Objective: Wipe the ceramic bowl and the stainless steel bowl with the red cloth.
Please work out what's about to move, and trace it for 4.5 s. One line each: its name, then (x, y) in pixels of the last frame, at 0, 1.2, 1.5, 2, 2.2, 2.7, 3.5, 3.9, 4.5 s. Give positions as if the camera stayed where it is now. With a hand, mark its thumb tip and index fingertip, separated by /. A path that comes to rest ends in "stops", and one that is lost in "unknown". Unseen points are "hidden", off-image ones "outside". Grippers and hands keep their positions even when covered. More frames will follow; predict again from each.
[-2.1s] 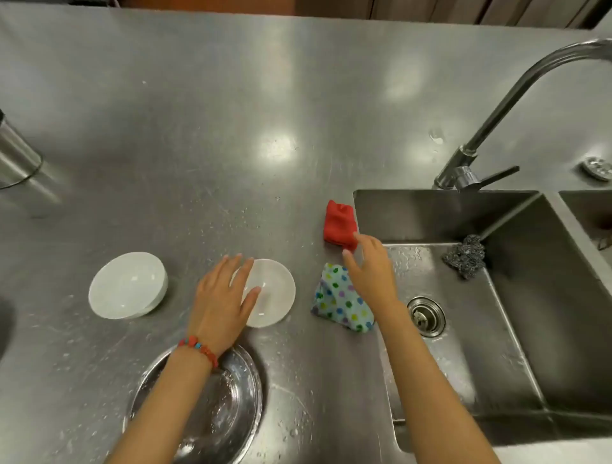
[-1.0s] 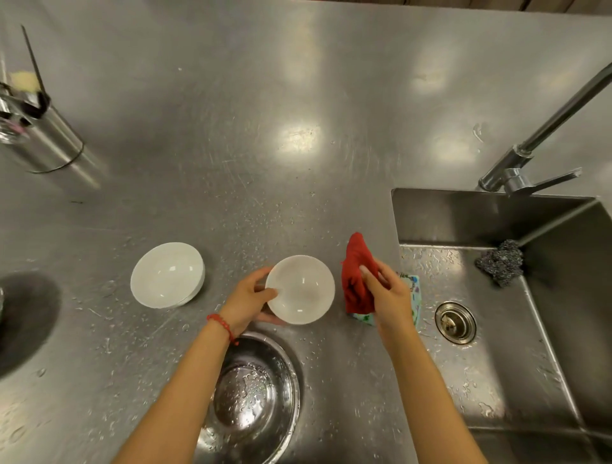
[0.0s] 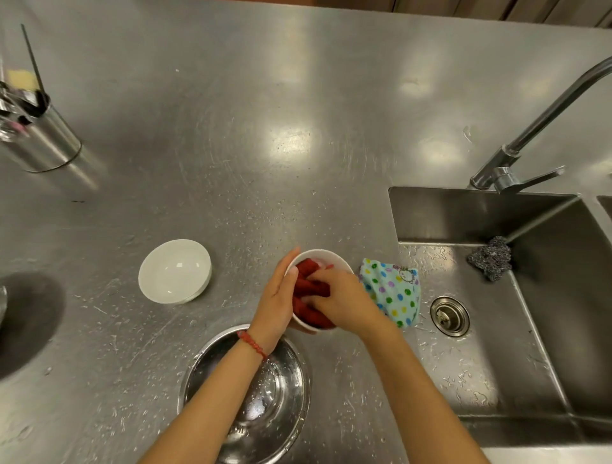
red cloth: (310, 292) (341, 282) (337, 291) (262, 279) (210, 280) (182, 278) (174, 276) (184, 285) (173, 310)
white ceramic bowl: (319, 290) (303, 278) stops
white ceramic bowl: (175, 272) (175, 272) (175, 272) (175, 272) (182, 271) (195, 275) (186, 284) (189, 292) (196, 302)
left hand: (294, 266)/(305, 250) (280, 256)/(286, 249) (278, 256)/(282, 253) (206, 254)/(211, 251) (141, 259)/(147, 255) (161, 274)/(166, 263) (157, 271)/(158, 255) (159, 280)/(161, 265) (160, 286)/(168, 269)
right hand: (303, 296)/(299, 282) (342, 271)/(337, 270) (338, 279)/(335, 272) (266, 271)/(263, 263) (215, 271)/(217, 261) (192, 272)/(187, 260) (183, 274)/(185, 263) (187, 294)/(195, 272) (179, 303)/(176, 294)

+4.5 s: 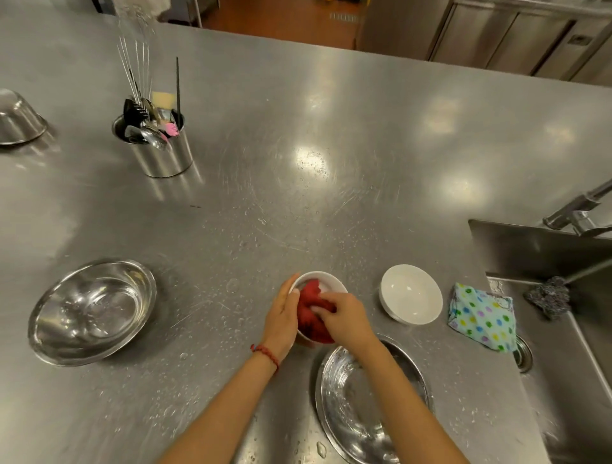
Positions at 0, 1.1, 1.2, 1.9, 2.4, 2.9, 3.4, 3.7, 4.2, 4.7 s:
red cloth: (312, 310) (382, 378) (378, 380) (343, 389) (375, 405) (360, 431) (355, 379) (367, 363) (402, 412) (360, 405)
white ceramic bowl: (318, 305) (297, 300) stops
stainless steel basin: (373, 402) (371, 401) (374, 403) (375, 399) (382, 401) (389, 411) (395, 419) (400, 414) (398, 418) (407, 441)
left hand: (294, 287)/(302, 273) (329, 366)/(324, 390) (329, 362)/(323, 387) (326, 361)/(324, 388) (329, 361)/(324, 389) (328, 370)/(328, 398) (334, 375)/(339, 402) (338, 374)/(340, 402) (339, 370)/(338, 400) (343, 378)/(344, 407)
right hand: (314, 304)/(307, 296) (383, 383)/(389, 366) (378, 387)/(384, 370) (341, 391)/(340, 377) (379, 404)/(379, 394) (354, 427)/(346, 415) (353, 376)/(359, 365) (367, 362)/(375, 350) (414, 419)/(406, 407) (364, 410)/(358, 392)

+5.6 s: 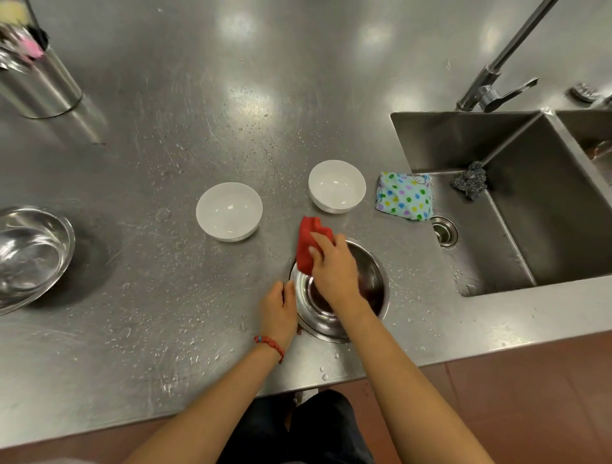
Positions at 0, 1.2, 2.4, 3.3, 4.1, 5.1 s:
red cloth: (311, 243) (332, 310) (102, 301) (7, 272) (4, 242) outside
left hand: (287, 280)/(291, 300) (292, 288)/(297, 309) outside outside outside outside
right hand: (311, 246)/(310, 232) (336, 308)/(335, 295) (98, 287)/(91, 283) outside/(11, 262) (7, 248)/(14, 238) outside

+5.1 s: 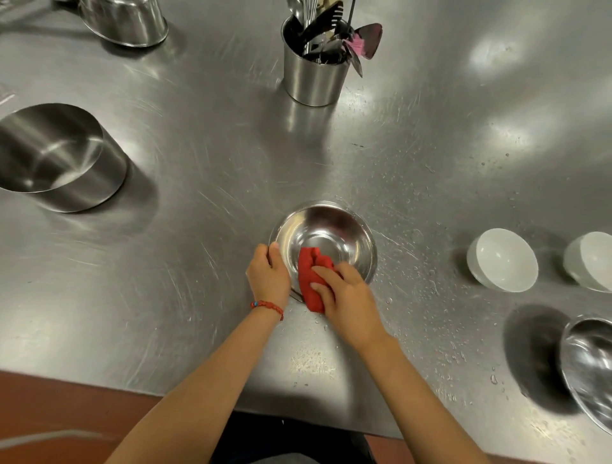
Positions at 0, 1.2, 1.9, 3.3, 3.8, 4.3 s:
red cloth: (313, 276) (291, 219) (368, 260) outside outside outside
stainless steel bowl: (323, 252) (323, 256) (328, 267) stops
left hand: (271, 243)/(276, 262) (274, 239)/(273, 257) (282, 243)/(271, 246) (584, 279)/(583, 258) outside outside/(609, 233)
right hand: (315, 282)/(313, 268) (294, 224)/(290, 207) (370, 256)/(375, 241) outside outside outside

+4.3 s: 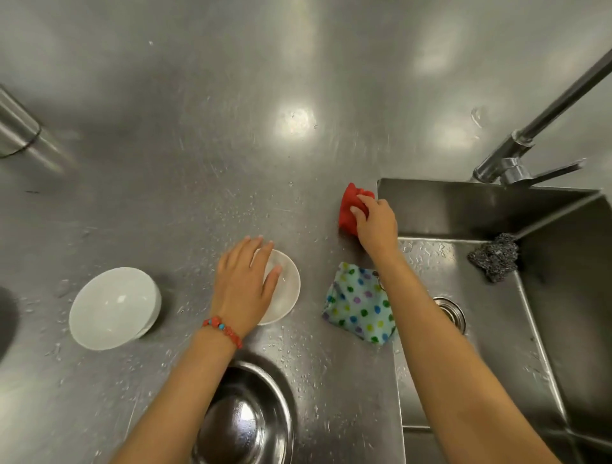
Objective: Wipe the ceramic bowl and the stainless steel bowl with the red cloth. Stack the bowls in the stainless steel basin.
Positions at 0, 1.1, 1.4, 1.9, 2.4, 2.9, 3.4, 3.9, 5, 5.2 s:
white ceramic bowl: (274, 286) (252, 285) (226, 290) (220, 302) (217, 354) (221, 430) (213, 455) outside outside outside
white ceramic bowl: (115, 308) (115, 308) (119, 305) (130, 299) (126, 322) (120, 370) (155, 402) (220, 436) (215, 431) (189, 425)
stainless steel basin: (234, 421) (234, 421) (234, 421) (234, 421) (234, 421) (234, 421) (234, 421) (228, 433) (220, 441) (195, 435)
left hand: (277, 266)/(269, 248) (149, 311)/(141, 290) (81, 330)/(63, 313) (95, 329)/(90, 309) (83, 358)/(84, 328) (67, 413)/(69, 375) (98, 443)/(110, 397) (171, 449)/(182, 406) (141, 454)/(146, 444) (107, 454)/(108, 450)
right hand: (354, 206)/(358, 195) (275, 290)/(276, 266) (249, 292)/(250, 274) (247, 305)/(243, 288) (249, 358)/(248, 337) (251, 431)/(260, 399) (248, 441)/(258, 430) (285, 453)/(278, 443) (275, 457)/(262, 461) (253, 443)/(244, 438)

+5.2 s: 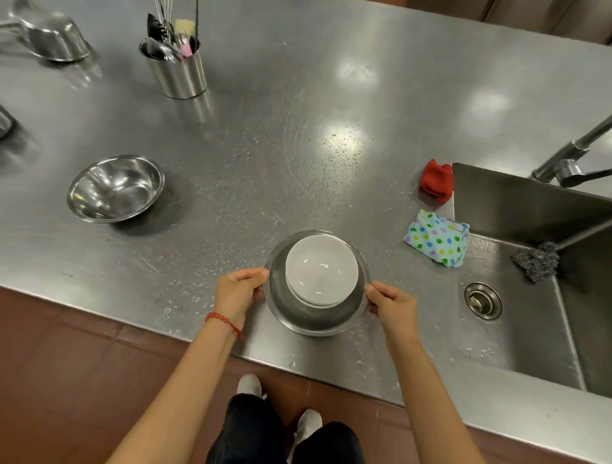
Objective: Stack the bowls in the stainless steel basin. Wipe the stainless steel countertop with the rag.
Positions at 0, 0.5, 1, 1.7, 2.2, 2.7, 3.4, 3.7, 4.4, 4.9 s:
white ceramic bowl: (321, 289) (201, 218) (99, 171) (103, 180) (99, 170) (81, 131) (89, 130) (93, 129) hidden hidden
white ceramic bowl: (321, 269) (209, 201) (113, 160) (117, 175) (115, 167) (98, 128) (98, 128) (98, 128) hidden hidden
stainless steel basin: (317, 284) (211, 222) (121, 182) (123, 192) (120, 184) (103, 146) (101, 145) (101, 145) hidden hidden
left hand: (266, 273)/(268, 271) (159, 210)/(156, 207) (62, 171)/(66, 169) (75, 185)/(75, 184) (73, 176)/(74, 175) (59, 140)/(62, 142) (112, 140)/(113, 134) (210, 181)/(212, 178) (387, 227)/(378, 223) (377, 228)/(367, 223)
right hand: (365, 287)/(362, 280) (256, 221)/(249, 221) (164, 177)/(157, 179) (162, 184)/(157, 181) (160, 177)/(154, 177) (142, 140)/(135, 140) (185, 159)/(195, 157) (261, 200)/(273, 191) (453, 239)/(468, 237) (438, 229)/(448, 236)

